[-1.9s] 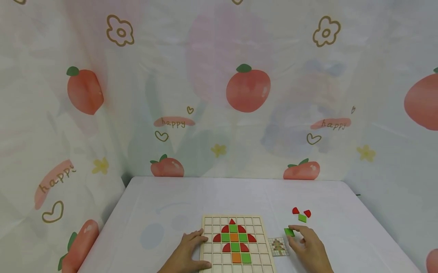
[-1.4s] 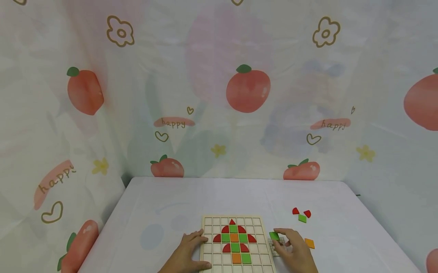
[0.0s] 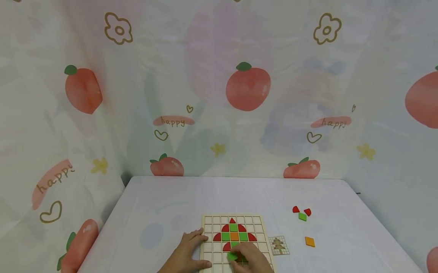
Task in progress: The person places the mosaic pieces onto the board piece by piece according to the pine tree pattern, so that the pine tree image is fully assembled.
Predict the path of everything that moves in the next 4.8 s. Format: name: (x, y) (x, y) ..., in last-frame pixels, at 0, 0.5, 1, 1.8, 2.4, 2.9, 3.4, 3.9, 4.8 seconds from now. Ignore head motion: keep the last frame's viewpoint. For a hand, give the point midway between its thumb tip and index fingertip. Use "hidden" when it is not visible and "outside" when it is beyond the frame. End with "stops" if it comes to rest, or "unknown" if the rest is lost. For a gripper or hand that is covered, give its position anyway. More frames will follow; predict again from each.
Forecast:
right hand: (237, 255) (233, 259) (234, 258) (250, 252) (277, 241) (294, 233) (304, 224) (309, 218) (309, 217)

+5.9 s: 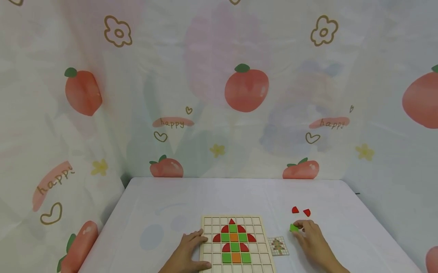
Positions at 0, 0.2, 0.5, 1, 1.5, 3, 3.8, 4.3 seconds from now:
green square tile: (294, 227) (288, 232) (280, 236) (265, 247) (251, 258) (237, 269) stops
right hand: (300, 229) (294, 233) (286, 236) (270, 246) (255, 258) (257, 265) (290, 252) (305, 244)

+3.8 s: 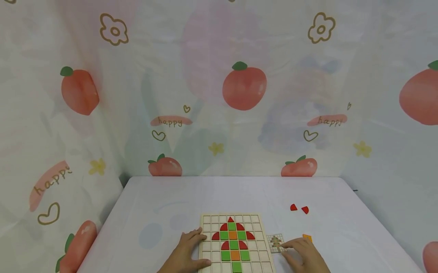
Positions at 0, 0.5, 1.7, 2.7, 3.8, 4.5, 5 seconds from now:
orange square tile: (307, 239) (307, 239) (301, 242) (271, 254) hidden hidden hidden
right hand: (288, 249) (303, 241) (305, 243) (274, 251) unknown

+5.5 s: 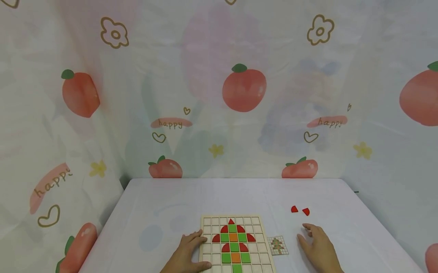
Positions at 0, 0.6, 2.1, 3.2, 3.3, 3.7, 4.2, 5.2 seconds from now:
red quarter-circle tile: (306, 212) (306, 212) (306, 215) (299, 225) (296, 227) (283, 239) (265, 255) (254, 258)
right hand: (307, 231) (313, 215) (311, 215) (303, 227) (301, 229) (287, 241) (268, 256) (260, 262)

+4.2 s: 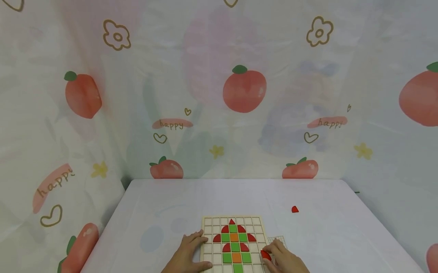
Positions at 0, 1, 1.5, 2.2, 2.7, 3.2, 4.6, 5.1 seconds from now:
red quarter-circle tile: (266, 255) (255, 258) stops
red quarter-circle tile: (295, 209) (295, 209) (295, 209) (295, 209) (295, 210) (294, 211) (284, 221) (270, 230)
right hand: (269, 256) (261, 262) (277, 245) (298, 217) (302, 209) (302, 211) (291, 221) (277, 231)

